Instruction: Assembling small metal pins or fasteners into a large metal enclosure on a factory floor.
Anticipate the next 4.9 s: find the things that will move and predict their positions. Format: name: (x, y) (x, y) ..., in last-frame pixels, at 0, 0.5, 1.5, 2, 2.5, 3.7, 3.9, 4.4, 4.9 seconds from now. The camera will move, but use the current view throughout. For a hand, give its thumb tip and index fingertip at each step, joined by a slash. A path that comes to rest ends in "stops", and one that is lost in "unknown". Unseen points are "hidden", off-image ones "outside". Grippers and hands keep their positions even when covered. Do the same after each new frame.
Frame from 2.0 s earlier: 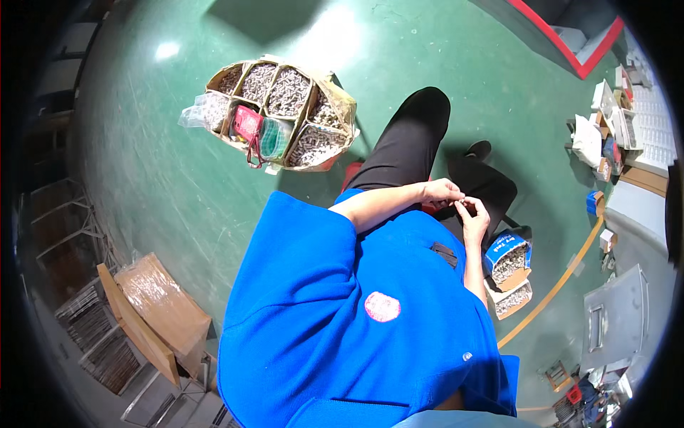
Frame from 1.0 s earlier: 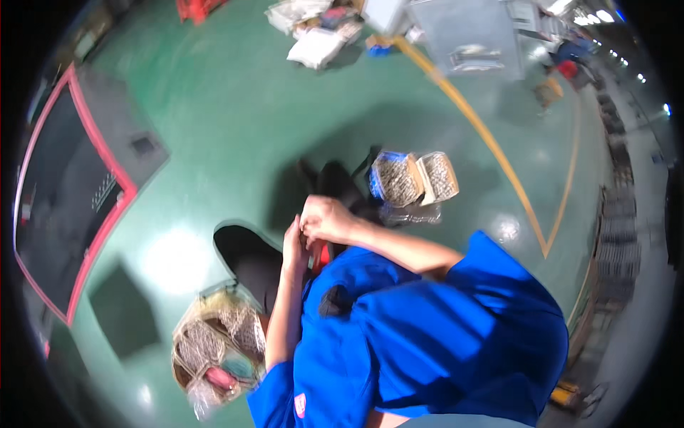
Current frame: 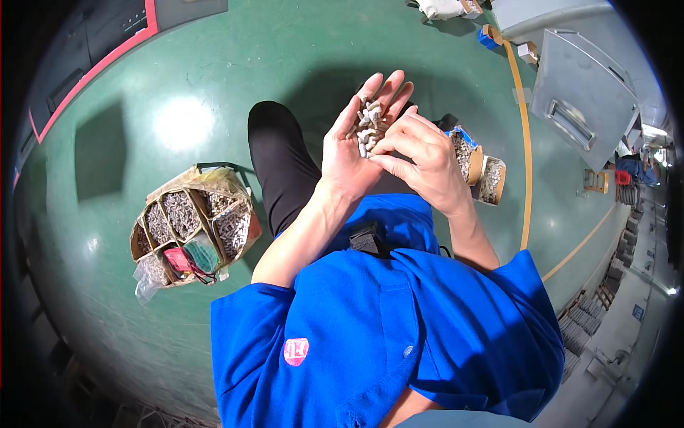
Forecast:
handful of small gray pins: (370, 126) (365, 115) (341, 149) (344, 147) (365, 149) hidden hidden (322, 174) (324, 187)
single small gray pin: (371, 153) (458, 109) (622, 92) hidden hidden hidden hidden hidden hidden
left hand: (352, 96)/(379, 72) (349, 87)/(369, 63) (334, 127)/(342, 109) (336, 124)/(345, 107) (347, 120)/(363, 111) (304, 154)/(309, 159) (306, 148)/(312, 161) (314, 150)/(318, 160) (314, 160)/(325, 171)
right hand: (382, 159)/(385, 148) (462, 113)/(464, 101) (619, 95)/(624, 96) unknown

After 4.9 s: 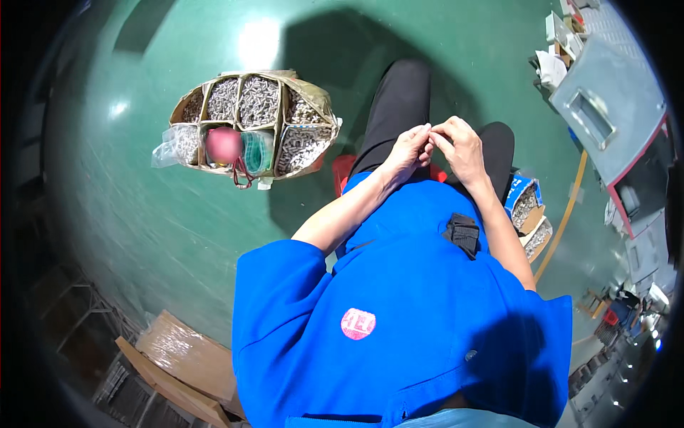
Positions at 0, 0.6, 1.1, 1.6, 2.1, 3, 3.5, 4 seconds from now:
left hand: (426, 125)/(430, 140) (425, 142)/(416, 158) (425, 138)/(425, 156) (422, 138)/(424, 155) (388, 148)/(397, 153) (400, 159)/(409, 155) (403, 145)/(411, 149) (436, 137)/(437, 148)
right hand: (435, 135)/(437, 134) (428, 153)/(431, 154) (430, 155)/(431, 157) (419, 159)/(425, 160) (406, 163)/(409, 162) (407, 160)/(410, 161) (404, 159)/(408, 159) (431, 158)/(432, 149)

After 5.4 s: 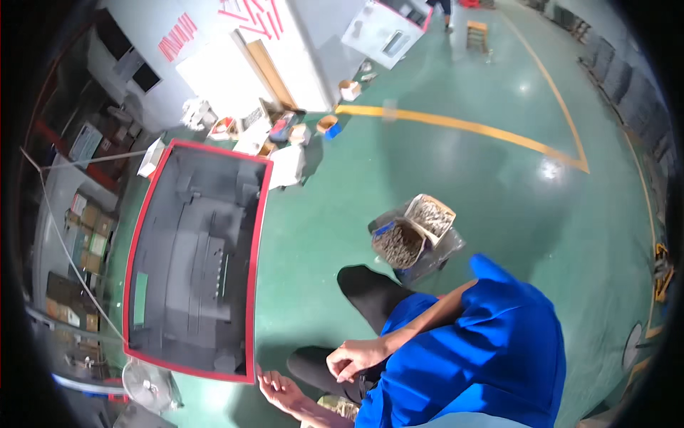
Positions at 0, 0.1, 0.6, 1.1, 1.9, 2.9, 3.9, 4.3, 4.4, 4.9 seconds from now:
handful of small gray pins: hidden hidden (257, 398) (287, 382) (326, 357) (271, 383) hidden hidden hidden (358, 350)
gray metal enclosure with red rim: (199, 260) (199, 260) (199, 260) (199, 260) (200, 315) (189, 327) (171, 346) stops
left hand: (258, 377)/(256, 362) (252, 383)/(247, 369) (236, 391)/(227, 379) (270, 373)/(261, 361) (311, 341)/(310, 329) (256, 378)/(252, 365) (279, 377)/(275, 372) (328, 343)/(332, 340) (337, 343)/(340, 344) (351, 339)/(361, 342)
right hand: (340, 380)/(343, 376) (343, 383)/(346, 379) (332, 355)/(327, 350) (321, 281)/(305, 239) (336, 363)/(298, 345) (336, 348)/(311, 336) (335, 352)/(332, 351) (334, 344)/(333, 343) (334, 346)/(333, 343) (361, 333)/(360, 332)

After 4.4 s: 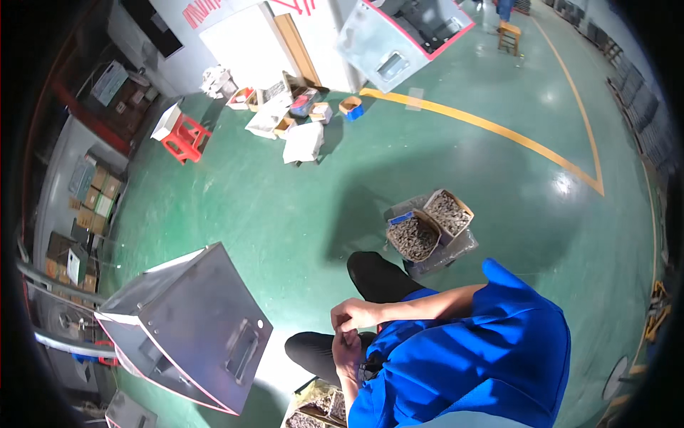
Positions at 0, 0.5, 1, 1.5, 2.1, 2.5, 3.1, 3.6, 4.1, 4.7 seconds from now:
left hand: (341, 327)/(345, 328) (355, 323)/(364, 328) (364, 319)/(370, 322) (372, 307)/(376, 308) (371, 321)/(376, 319) (371, 319)/(380, 314) (367, 317)/(376, 317) (366, 317)/(375, 317) (364, 319)/(373, 318) (364, 328)/(367, 318)
right hand: (341, 331)/(340, 328) (365, 319)/(365, 318) (366, 318)/(367, 316) (367, 317)/(369, 315) (371, 322)/(369, 318) (376, 322)/(373, 320) (368, 332)/(368, 329) (365, 333)/(365, 330) (365, 331)/(364, 328) (372, 333)/(368, 332)

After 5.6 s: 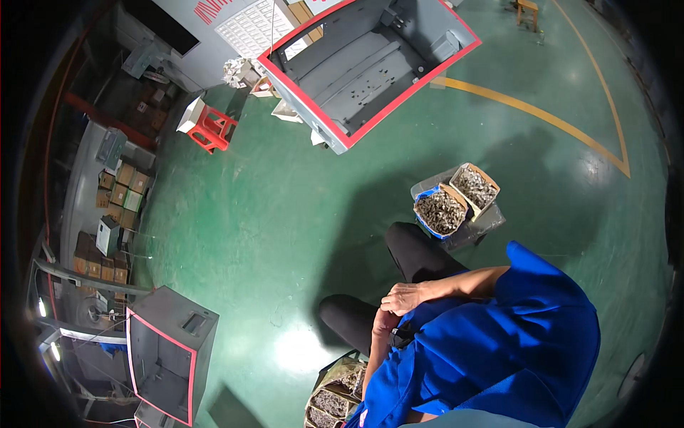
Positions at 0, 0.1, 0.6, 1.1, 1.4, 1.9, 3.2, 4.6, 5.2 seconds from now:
left hand: (392, 307)/(396, 301) (392, 307)/(395, 301) (393, 306)/(397, 301) (397, 302)/(400, 299) (393, 304)/(400, 298) (392, 299)/(402, 292) (393, 294)/(402, 289) stops
right hand: (393, 309)/(390, 308) (393, 309)/(390, 308) (395, 310)/(392, 306) (396, 312)/(392, 307) (395, 312)/(393, 308) (398, 310)/(397, 307) (396, 304)/(395, 302) (395, 288)/(394, 290) (395, 295)/(396, 290)

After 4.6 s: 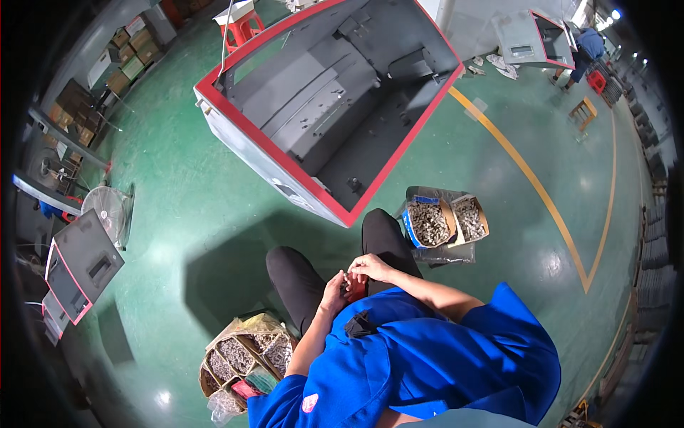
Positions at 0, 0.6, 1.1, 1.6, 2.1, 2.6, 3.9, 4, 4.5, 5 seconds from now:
gray metal enclosure with red rim: (329, 107) (329, 107) (329, 107) (329, 107) (329, 107) (329, 107) (329, 107) (285, 134) (282, 143) (201, 172)
left hand: (340, 271)/(346, 279) (344, 271)/(349, 282) (343, 270)/(347, 282) (344, 270)/(351, 282) (348, 271)/(355, 282) (351, 272)/(357, 277) (339, 275)/(340, 285) (336, 272)/(339, 283) (339, 272)/(341, 282) (327, 302)/(330, 311)
right hand: (351, 270)/(349, 273) (348, 277)/(350, 273) (349, 275)/(351, 274) (350, 272)/(352, 273) (351, 274)/(354, 273) (350, 275)/(354, 274) (360, 207)/(368, 179) (342, 220)/(349, 183) (322, 257)/(319, 213) (292, 304)/(261, 274)

